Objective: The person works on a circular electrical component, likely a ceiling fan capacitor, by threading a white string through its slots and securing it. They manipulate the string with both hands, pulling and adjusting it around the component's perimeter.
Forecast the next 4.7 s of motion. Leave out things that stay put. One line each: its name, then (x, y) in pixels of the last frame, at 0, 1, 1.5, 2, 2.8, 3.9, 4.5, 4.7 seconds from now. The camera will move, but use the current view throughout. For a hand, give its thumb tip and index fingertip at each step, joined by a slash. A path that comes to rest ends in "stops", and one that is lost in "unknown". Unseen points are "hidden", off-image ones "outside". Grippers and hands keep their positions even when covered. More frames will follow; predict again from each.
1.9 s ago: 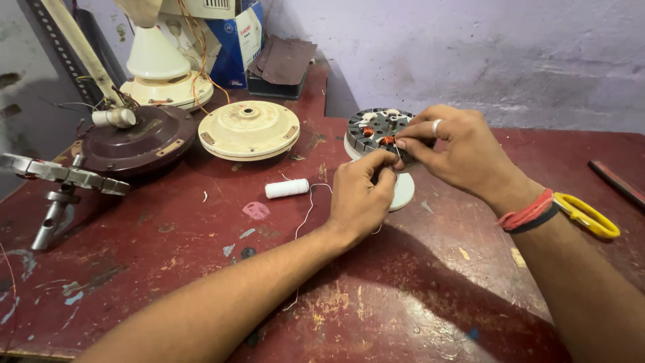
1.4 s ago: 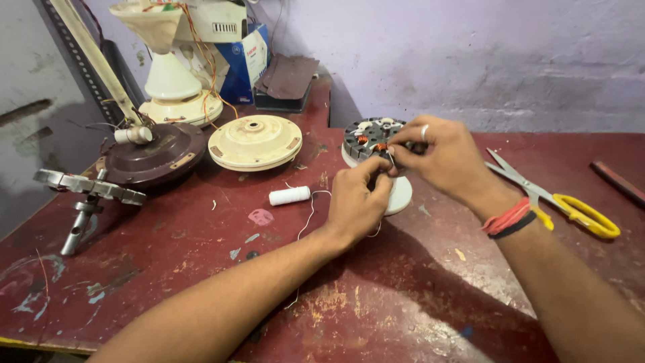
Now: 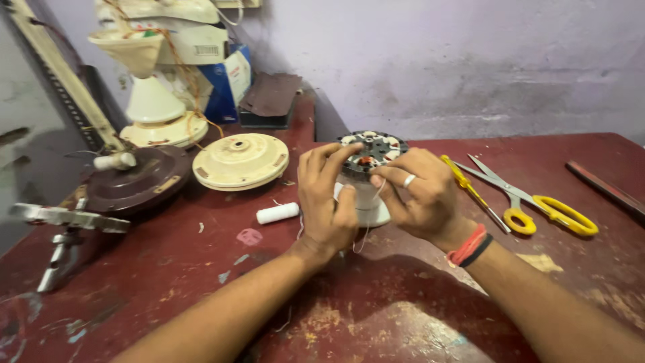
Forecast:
white string: (378, 192) (427, 164) (474, 168) (469, 199) (394, 181) (374, 170) (366, 166) (367, 170)
left hand: (350, 189)/(358, 153) (387, 208)/(380, 204) (390, 208)/(385, 205) (405, 235)/(403, 227) (390, 197)/(384, 161) (357, 179)/(361, 154) (342, 154)/(343, 161) (348, 164)/(346, 170)
right hand: (374, 178)/(377, 173) (486, 106)/(466, 115) (624, 76)/(596, 92) (586, 91)/(546, 121) (376, 164)/(388, 160) (394, 152)/(392, 142) (394, 163)/(388, 155) (383, 177)/(378, 165)

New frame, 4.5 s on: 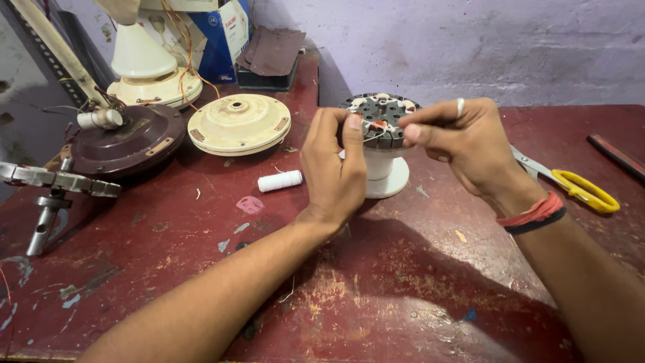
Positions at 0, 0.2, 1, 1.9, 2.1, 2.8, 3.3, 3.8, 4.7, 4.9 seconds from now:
white string: (381, 131) (382, 136) (395, 126) (382, 132) (389, 126) (387, 121) (384, 123) (386, 126) (379, 131) (378, 130)
left hand: (356, 117)/(355, 125) (363, 127)/(359, 134) (381, 145)/(380, 122) (356, 129)/(364, 118) (369, 138)/(376, 120) (377, 138)/(379, 107) (374, 136)/(380, 116) (371, 138)/(379, 110) (369, 138)/(380, 110) (369, 143)/(381, 98)
right hand: (411, 130)/(405, 120) (398, 144)/(393, 131) (423, 109)/(420, 107) (412, 111)/(413, 115) (416, 109)/(417, 116) (404, 116)/(405, 115) (398, 125)/(400, 118) (395, 124)/(401, 124) (385, 145)/(386, 128) (383, 140)/(388, 128)

